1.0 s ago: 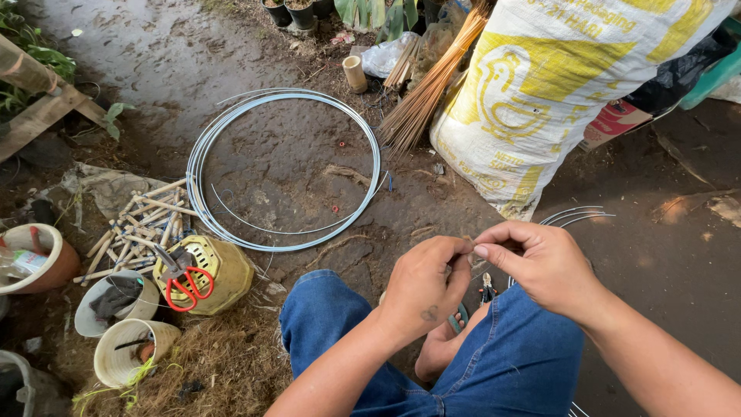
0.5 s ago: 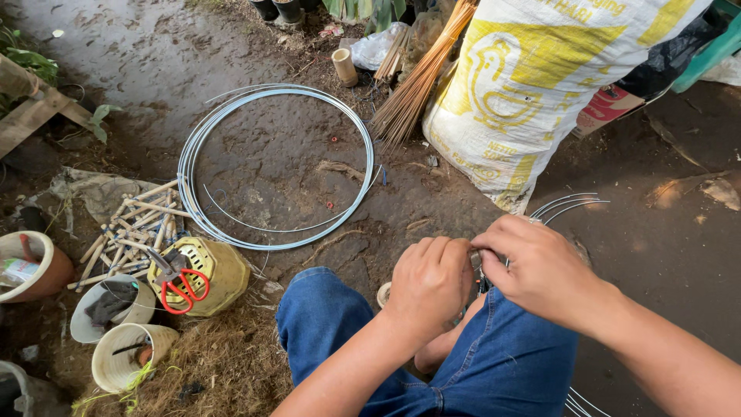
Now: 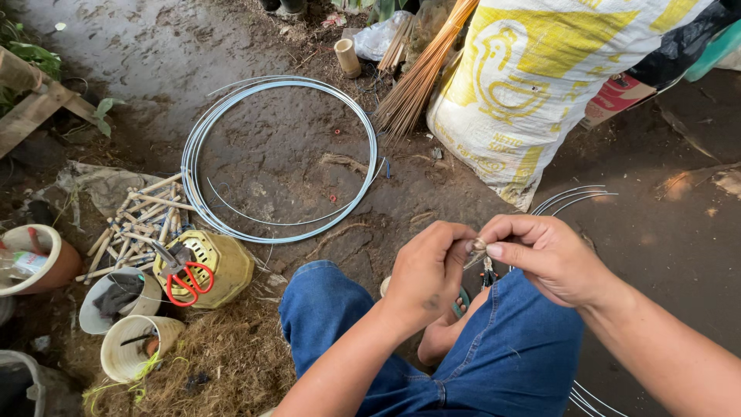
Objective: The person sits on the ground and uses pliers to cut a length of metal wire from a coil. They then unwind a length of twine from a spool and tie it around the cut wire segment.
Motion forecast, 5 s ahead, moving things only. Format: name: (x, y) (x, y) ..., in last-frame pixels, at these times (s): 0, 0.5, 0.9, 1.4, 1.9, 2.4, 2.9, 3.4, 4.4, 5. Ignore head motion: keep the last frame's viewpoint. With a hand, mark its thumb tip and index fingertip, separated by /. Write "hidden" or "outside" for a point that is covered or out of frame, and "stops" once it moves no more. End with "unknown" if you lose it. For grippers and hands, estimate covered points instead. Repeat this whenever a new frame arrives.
short piece of brown twine: (478, 246) (468, 246) (465, 250) (462, 249) (457, 245) (467, 236) (458, 252) (468, 255) (483, 233) (474, 239)
left hand: (468, 243)/(469, 234) (463, 257)/(461, 244) (462, 261)/(461, 251) (461, 256)/(462, 244) (448, 250)/(443, 232) (455, 226)/(456, 222) (456, 216)/(459, 216) (464, 222)/(468, 221) (475, 238)/(468, 227) (456, 233)/(450, 239)
right hand: (495, 250)/(483, 245) (480, 247)/(469, 247) (477, 252)/(468, 252) (473, 251)/(468, 248) (474, 244)/(469, 240) (485, 243)/(475, 234) (451, 288)/(448, 276) (477, 240)/(465, 237) (493, 221)/(487, 219) (497, 235)/(493, 232)

